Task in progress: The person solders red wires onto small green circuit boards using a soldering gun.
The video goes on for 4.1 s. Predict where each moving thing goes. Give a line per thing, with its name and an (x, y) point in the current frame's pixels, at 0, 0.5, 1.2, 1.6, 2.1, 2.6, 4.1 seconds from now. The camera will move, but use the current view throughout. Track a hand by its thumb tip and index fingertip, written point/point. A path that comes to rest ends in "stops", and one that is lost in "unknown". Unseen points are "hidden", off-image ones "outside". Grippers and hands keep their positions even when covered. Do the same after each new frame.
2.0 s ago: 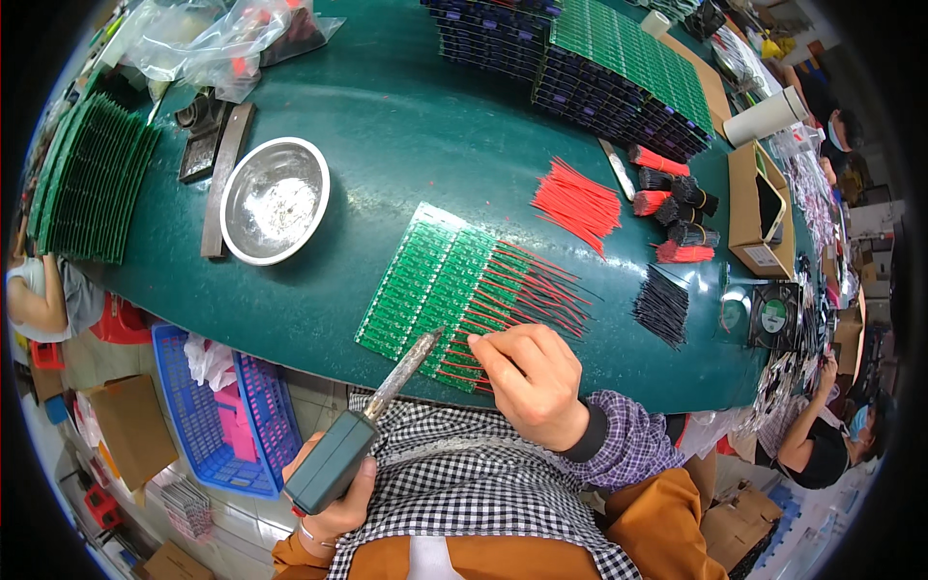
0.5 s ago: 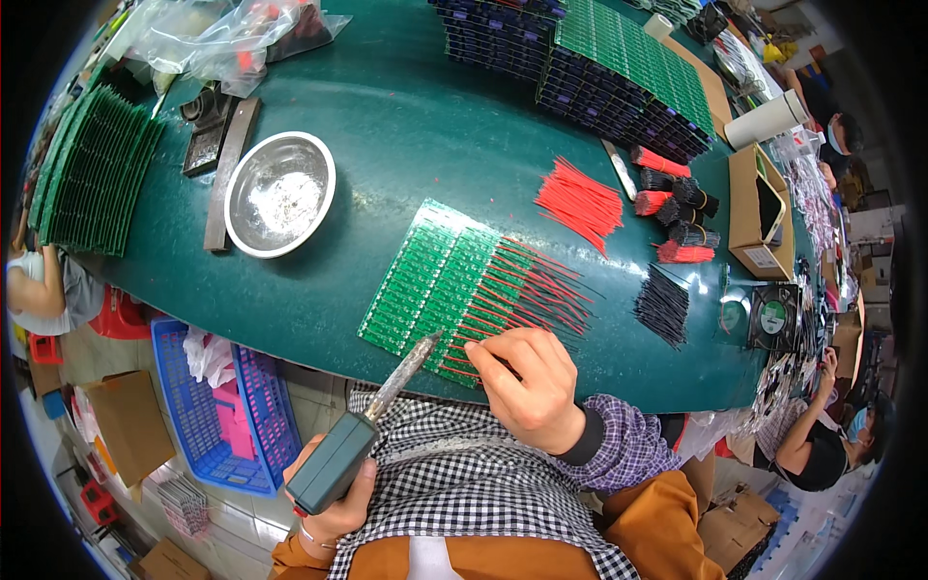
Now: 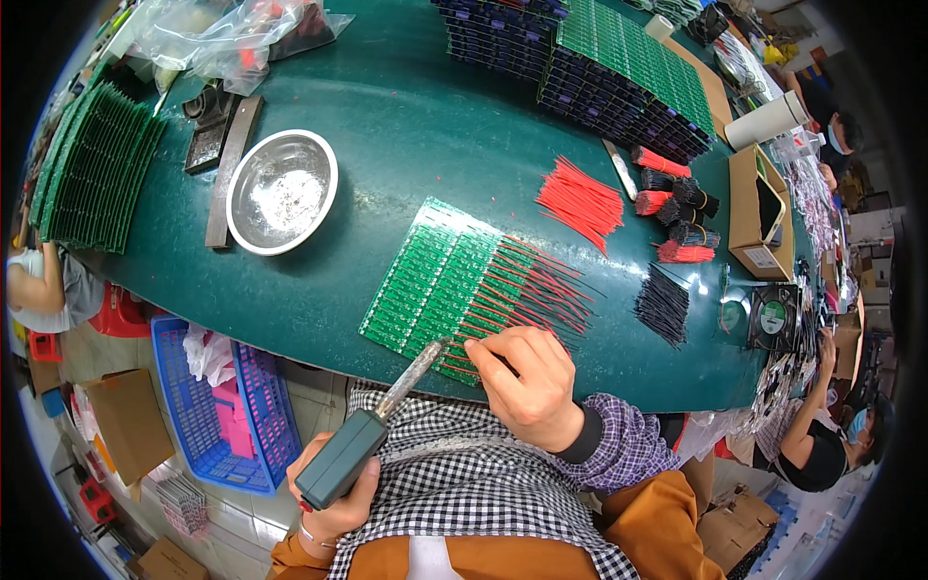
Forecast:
soldering gun: (357, 439) (345, 443) (312, 430) (314, 431) (332, 438) (326, 440) (358, 443)
small bunch of black wires: hidden hidden hidden (654, 302) (666, 298) (613, 288) (455, 347)
left hand: (370, 467)/(359, 449) (363, 469)/(352, 452) (328, 447)/(311, 422) (339, 454)/(318, 427) (362, 461)/(347, 443) (359, 464)/(347, 451) (374, 471)/(361, 452)
right hand: (482, 363)/(472, 346) (479, 359)/(470, 347) (633, 315)/(638, 302) (658, 308)/(660, 304) (681, 309)/(678, 298) (627, 308)/(629, 311) (480, 372)/(463, 351)

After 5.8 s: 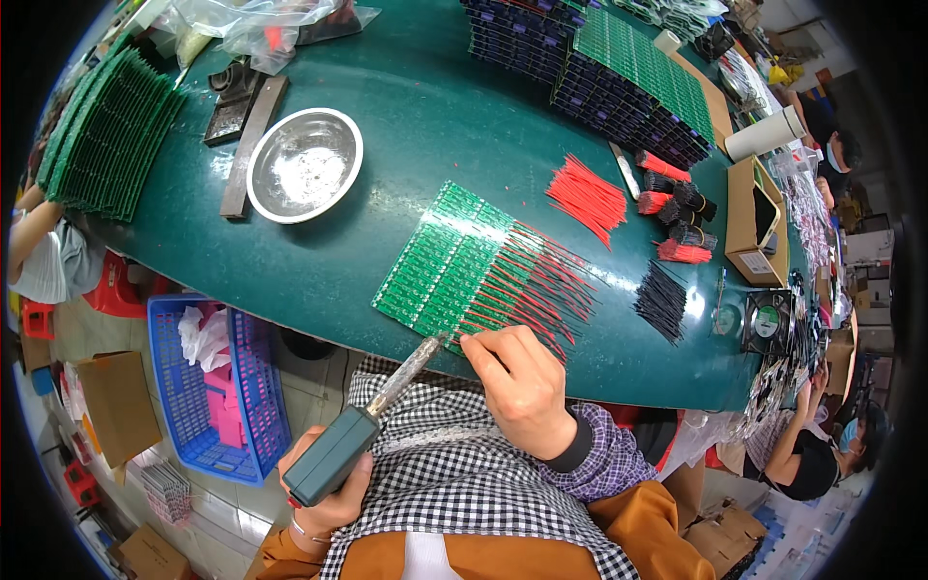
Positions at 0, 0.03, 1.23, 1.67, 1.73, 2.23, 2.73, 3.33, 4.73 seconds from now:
soldering gun: (347, 435) (346, 435) (354, 437) (331, 441) (330, 441) (324, 424) (322, 398) (335, 352) (341, 334)
small bunch of red wires: hidden hidden hidden hidden hidden hidden hidden (559, 201) (536, 195)
left hand: (363, 463)/(352, 444) (362, 463)/(351, 444) (367, 466)/(355, 446) (353, 468)/(343, 451) (355, 467)/(344, 449) (350, 455)/(334, 433) (347, 429)/(319, 395) (345, 378)/(323, 350) (361, 370)/(342, 339)
right hand: (480, 369)/(471, 338) (479, 368)/(471, 337) (478, 371)/(461, 347) (474, 377)/(465, 346) (474, 376)/(466, 346) (541, 378)/(533, 356) (644, 301)/(649, 287) (559, 210)/(566, 213) (549, 219)/(554, 218)

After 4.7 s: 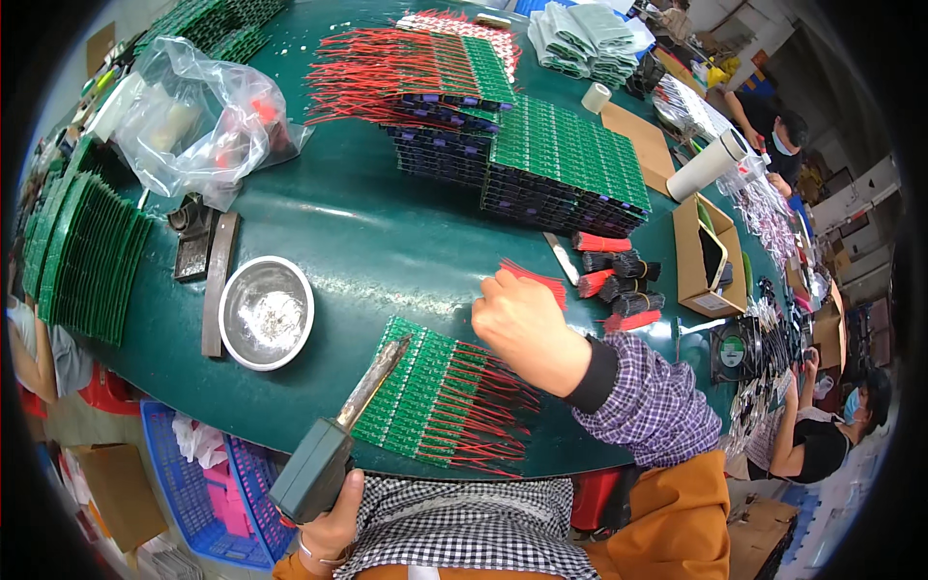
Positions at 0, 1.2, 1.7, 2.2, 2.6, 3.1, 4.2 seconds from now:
soldering gun: (325, 448) (338, 418) (344, 418) (348, 420) (350, 418) (349, 419) (343, 424)
small bunch of red wires: (477, 303) (430, 340) stops
left hand: (348, 476)/(327, 453) (358, 451)/(339, 427) stops
right hand: (492, 323)/(497, 322) (453, 361)/(439, 334) stops

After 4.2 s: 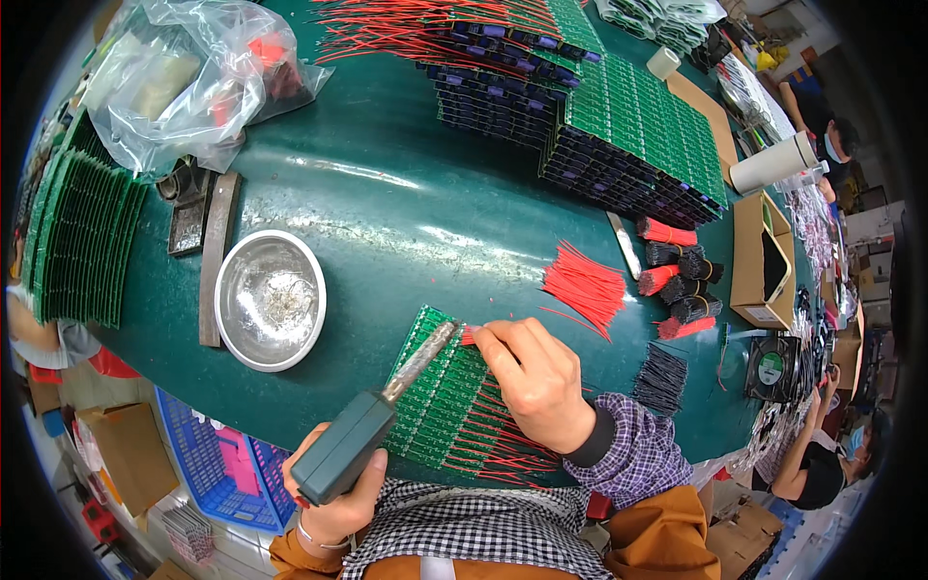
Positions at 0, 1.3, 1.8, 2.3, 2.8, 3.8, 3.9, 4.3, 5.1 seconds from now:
soldering gun: (361, 423) (346, 440) (353, 436) (338, 431) (344, 435) (362, 434) (353, 439) stops
small bunch of red wires: (468, 335) (466, 348) (473, 340) (480, 330) (469, 351) (466, 352) (465, 353) (466, 351) (461, 358)
left hand: (376, 458)/(361, 433) (365, 472)/(343, 445) (374, 468)/(354, 444) (365, 469)/(338, 436) (370, 471)/(345, 440) (376, 468)/(363, 448) (371, 469)/(357, 448) stops
right hand: (496, 359)/(480, 330) (484, 368)/(481, 342) (491, 361)/(489, 334) (504, 338)/(493, 325) (491, 371)/(485, 343) (487, 373)/(479, 348) (486, 372)/(479, 347) (484, 370)/(479, 347) (480, 376)/(476, 353)

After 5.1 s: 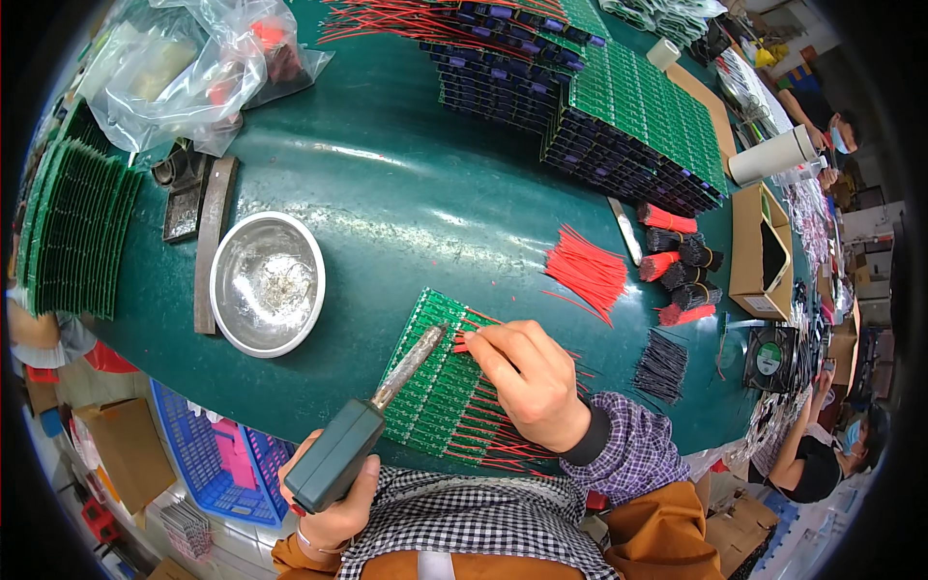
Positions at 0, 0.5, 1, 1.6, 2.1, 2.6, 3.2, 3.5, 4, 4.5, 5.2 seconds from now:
soldering gun: (351, 432) (360, 430) (346, 438) (348, 439) (356, 438) (342, 445) (345, 447) (352, 446) (347, 451) (339, 455) (348, 451)
small bunch of red wires: (461, 342) (461, 343) (459, 342) (457, 351) (457, 351) (455, 356) (452, 361) (454, 360) (455, 362) (455, 368) (449, 371)
left hand: (370, 462)/(352, 441) (376, 463)/(360, 442) (365, 469)/(350, 448) (366, 471)/(349, 448) (371, 470)/(356, 449) (360, 474)/(346, 452) (363, 476)/(347, 454) stops

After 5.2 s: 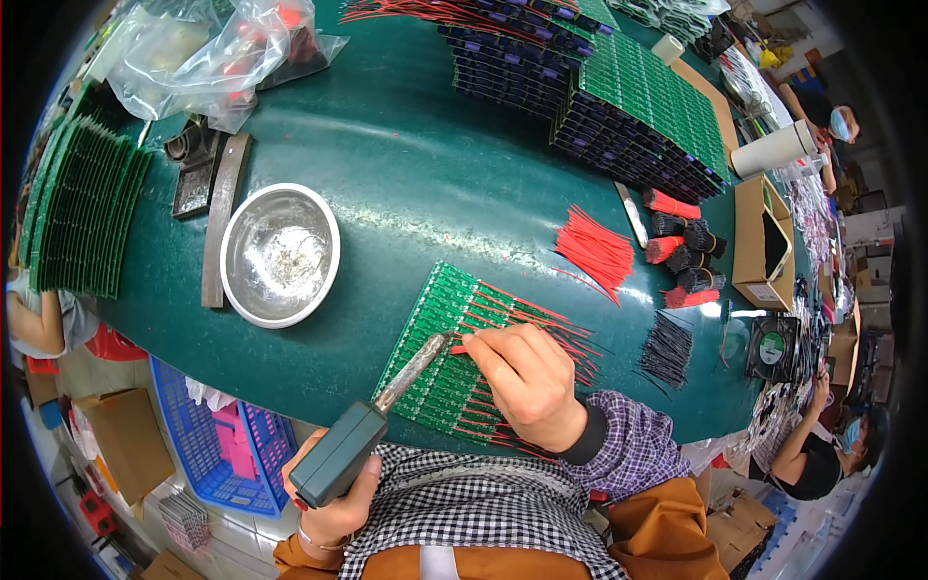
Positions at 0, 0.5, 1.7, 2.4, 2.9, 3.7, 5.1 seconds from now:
soldering gun: (354, 432) (343, 439) (341, 440) (353, 437) (343, 443) (293, 450) (355, 447)
left hand: (372, 464)/(356, 440) (366, 469)/(350, 446) (364, 469)/(348, 445) (372, 469)/(355, 448) (364, 472)/(349, 449) (319, 471)/(292, 447) (372, 480)/(356, 458)

